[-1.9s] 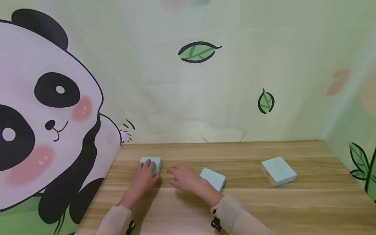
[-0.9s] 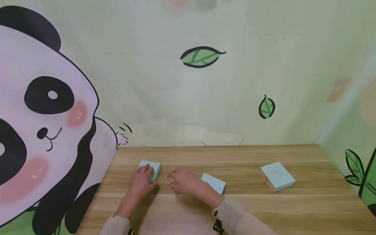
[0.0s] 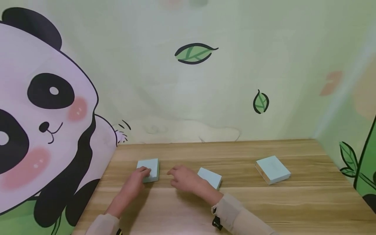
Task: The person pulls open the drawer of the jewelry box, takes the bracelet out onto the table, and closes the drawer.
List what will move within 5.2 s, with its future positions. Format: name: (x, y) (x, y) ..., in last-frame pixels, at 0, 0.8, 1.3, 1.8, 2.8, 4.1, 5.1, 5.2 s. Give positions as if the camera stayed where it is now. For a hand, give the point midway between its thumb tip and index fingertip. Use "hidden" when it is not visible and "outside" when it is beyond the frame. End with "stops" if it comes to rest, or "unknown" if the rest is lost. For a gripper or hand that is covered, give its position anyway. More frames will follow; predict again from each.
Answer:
left hand: (147, 171) (155, 163) (149, 169) (152, 170) (154, 166) (149, 166) stops
right hand: (169, 172) (169, 168) (166, 170) (166, 167) (158, 166) (162, 165) (179, 163) (178, 164)

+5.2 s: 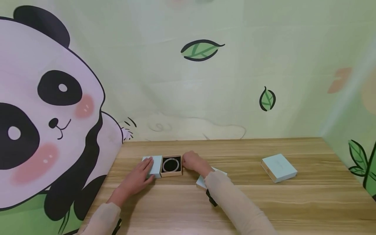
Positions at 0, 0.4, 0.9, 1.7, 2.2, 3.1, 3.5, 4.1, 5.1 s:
silver bangle bracelet: (171, 164) (171, 164) (171, 164) hidden hidden (166, 167) (164, 174) (160, 185) (162, 190)
right hand: (183, 162) (180, 161) (176, 154) (163, 160) (163, 164) (164, 164) (160, 168) (158, 179) (159, 186)

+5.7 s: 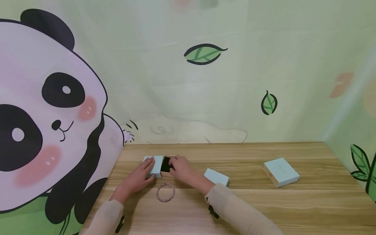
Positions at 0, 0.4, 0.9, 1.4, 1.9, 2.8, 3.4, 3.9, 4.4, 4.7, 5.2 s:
light blue jewelry box: (154, 166) (154, 166) (154, 166) (154, 166) (154, 166) (154, 166) (154, 166) (154, 166) (154, 165) (155, 166) (162, 165)
right hand: (170, 163) (179, 167) (177, 164) (176, 166) (173, 166) (167, 170) (164, 167) (170, 166) (185, 164) (189, 165) (190, 164)

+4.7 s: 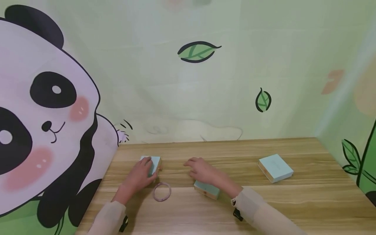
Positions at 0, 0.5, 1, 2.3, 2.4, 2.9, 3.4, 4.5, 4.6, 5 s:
light blue jewelry box: (150, 166) (157, 165) (159, 165) (152, 158) (152, 159) (150, 162) stops
light blue jewelry box: (208, 185) (208, 185) (208, 185) (208, 185) (208, 185) (208, 185) (208, 185) (215, 175) (214, 174) (207, 167)
silver bangle bracelet: (162, 192) (162, 192) (162, 192) (150, 176) (149, 177) (147, 180) stops
left hand: (155, 164) (158, 166) (162, 170) (154, 160) (153, 161) (152, 163) (156, 163) (209, 179) (209, 178) (204, 169)
right hand: (185, 164) (185, 163) (184, 166) (191, 165) (191, 165) (195, 163) (203, 160) (222, 161) stops

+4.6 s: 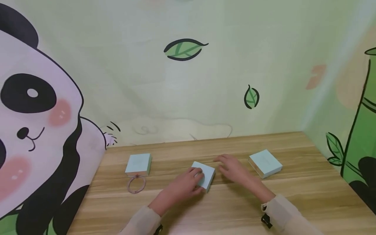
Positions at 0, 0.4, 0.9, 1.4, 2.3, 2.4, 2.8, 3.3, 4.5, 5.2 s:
light blue jewelry box: (201, 176) (196, 168) (196, 167) (196, 167) (192, 168) (192, 168) (191, 167) (190, 165) (193, 165) (193, 165)
left hand: (201, 177) (196, 169) (195, 168) (196, 168) (186, 169) (188, 169) (195, 165) (196, 164) (190, 167) (195, 165)

